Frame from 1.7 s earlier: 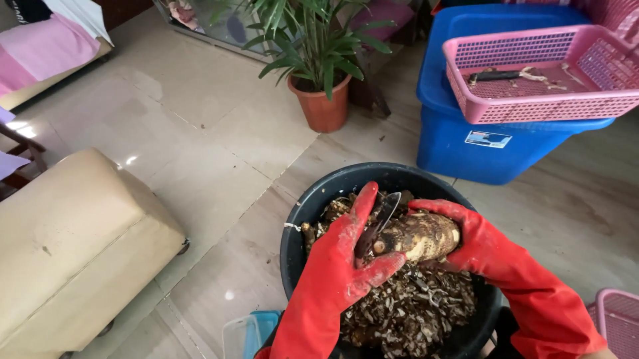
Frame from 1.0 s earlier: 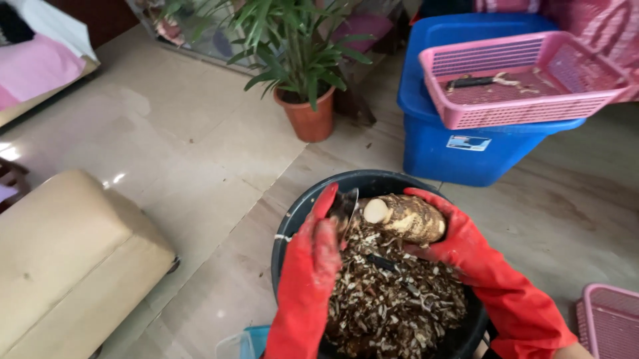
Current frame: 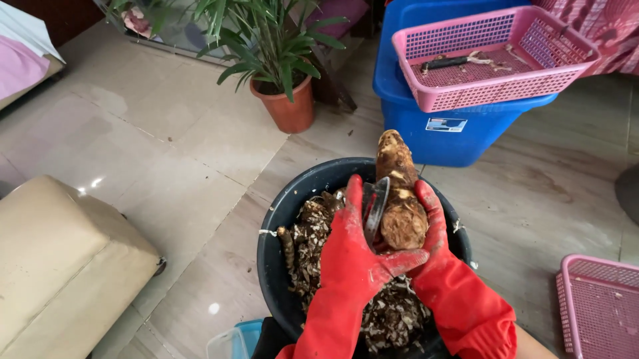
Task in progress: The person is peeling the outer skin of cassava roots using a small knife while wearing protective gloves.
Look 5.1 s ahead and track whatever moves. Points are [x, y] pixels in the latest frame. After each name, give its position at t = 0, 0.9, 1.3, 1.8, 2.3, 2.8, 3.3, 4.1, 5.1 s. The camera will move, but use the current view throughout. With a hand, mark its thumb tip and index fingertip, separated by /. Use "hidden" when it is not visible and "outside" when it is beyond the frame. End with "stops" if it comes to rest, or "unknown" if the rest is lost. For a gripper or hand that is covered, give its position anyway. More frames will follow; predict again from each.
brown cassava root: [399, 189] [416, 179] [413, 183] [426, 183] [435, 173] [422, 190] [420, 199] [412, 192] [401, 187]
small knife with yellow handle: [374, 209] [386, 208] [395, 213] [396, 209] [405, 226] [381, 217] [392, 215] [380, 205] [398, 221]
left hand: [422, 257]/[352, 180] [423, 252]/[374, 184] [435, 268]/[372, 188] [426, 248]/[379, 191] [414, 232]/[372, 188] [415, 245]/[364, 183] [428, 253]/[376, 187] [371, 216]/[370, 184] [384, 235]/[389, 199]
right hand: [416, 183]/[383, 183] [435, 182]/[401, 174] [404, 185]/[388, 188] [416, 180]/[406, 180] [417, 173]/[445, 168] [431, 175]/[396, 180] [429, 186]/[404, 188] [426, 175]/[406, 169] [406, 170]/[412, 166]

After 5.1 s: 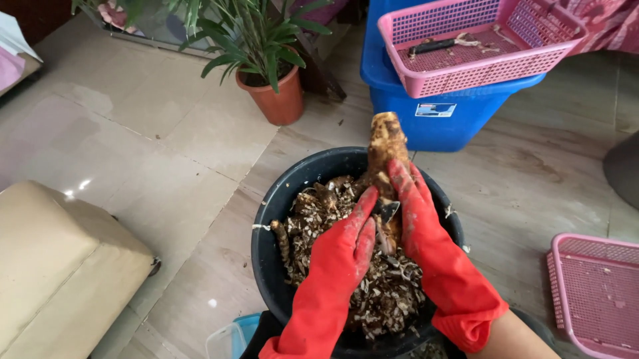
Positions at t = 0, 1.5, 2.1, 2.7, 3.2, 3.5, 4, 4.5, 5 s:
brown cassava root: [386, 177] [395, 188] [397, 180] [399, 175] [397, 177] [376, 188] [362, 231] [368, 207] [368, 205]
small knife with yellow handle: [384, 211] [377, 223] [338, 225] [386, 206] [327, 236] [325, 193] [306, 189] [372, 238] [387, 251]
left hand: [371, 226]/[375, 190] [391, 235]/[380, 191] [345, 236]/[317, 203] [377, 227]/[373, 190] [336, 249]/[314, 220] [327, 219]/[326, 214] [273, 206]/[288, 194] [343, 236]/[361, 245] [363, 245]/[380, 251]
right hand: [390, 160]/[398, 155] [400, 169]/[416, 179] [411, 161]/[387, 165] [415, 159]/[387, 162] [409, 158]/[387, 162] [388, 171]/[359, 180] [369, 209]/[345, 221] [377, 197]/[364, 201] [379, 232]/[378, 191]

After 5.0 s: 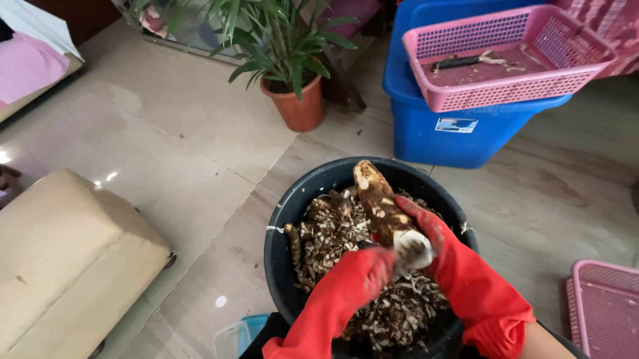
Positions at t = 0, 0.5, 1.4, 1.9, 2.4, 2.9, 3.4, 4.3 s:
brown cassava root: [387, 211] [386, 219] [387, 217] [387, 237] [393, 222] [390, 220] [407, 204] [377, 236]
small knife with yellow handle: [405, 257] [373, 215] [369, 210] [375, 218] [383, 215] [381, 206] [382, 211] [349, 189]
left hand: [381, 249]/[398, 257] [362, 223]/[356, 226] [353, 228]/[362, 230] [362, 221]/[352, 227] [364, 218]/[357, 224] [368, 212]/[357, 216] [370, 221]/[364, 227] [341, 202]/[334, 209]
right hand: [398, 239]/[398, 199] [414, 221]/[393, 207] [396, 208]/[386, 204] [385, 219]/[376, 224] [395, 212]/[383, 212] [392, 208]/[381, 211] [409, 183]/[393, 190] [382, 221]/[371, 210]

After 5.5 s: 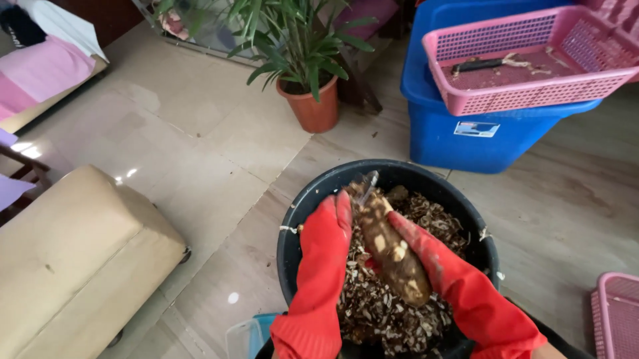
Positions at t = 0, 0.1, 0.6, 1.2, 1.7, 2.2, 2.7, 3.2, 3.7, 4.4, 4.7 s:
brown cassava root: [388, 244] [385, 246] [384, 247] [396, 244] [400, 233] [399, 235] [391, 245] [396, 226] [401, 223] [402, 223] [385, 238]
small knife with yellow handle: [364, 189] [363, 190] [370, 199] [386, 205] [405, 234] [387, 215] [347, 191] [406, 233] [401, 231] [405, 235] [336, 183]
left hand: [349, 201]/[341, 207] [348, 201]/[340, 207] [358, 204]/[346, 208] [359, 213]/[357, 221] [381, 232]/[376, 241] [366, 216]/[370, 243] [333, 198]/[332, 206] [380, 242]/[386, 256] [378, 236]/[380, 239] [382, 239]/[377, 255] [329, 196]/[330, 212]
right hand: [378, 220]/[376, 221] [377, 221]/[375, 222] [389, 212]/[379, 216] [399, 212]/[379, 227] [408, 204]/[391, 220] [404, 206]/[381, 220] [398, 209]/[372, 226] [405, 212]/[394, 212] [414, 203]/[389, 209] [420, 202]/[402, 205] [396, 207]/[371, 228]

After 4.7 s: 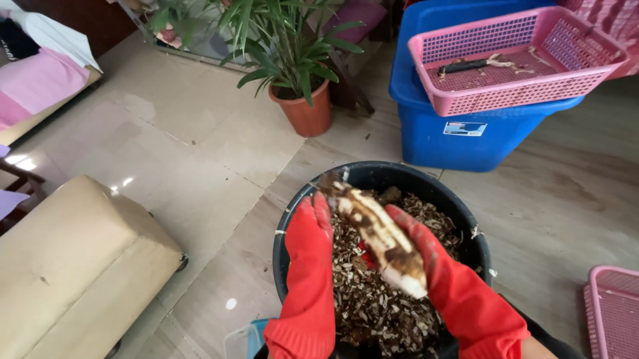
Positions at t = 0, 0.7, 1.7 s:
brown cassava root: [380, 237] [385, 231] [405, 210]
small knife with yellow handle: [330, 184] [391, 221] [403, 248]
left hand: [324, 198]/[325, 213] [371, 235]/[364, 240] [379, 254]/[371, 269]
right hand: [390, 207]/[366, 228] [394, 214]/[385, 210] [419, 185]/[390, 198]

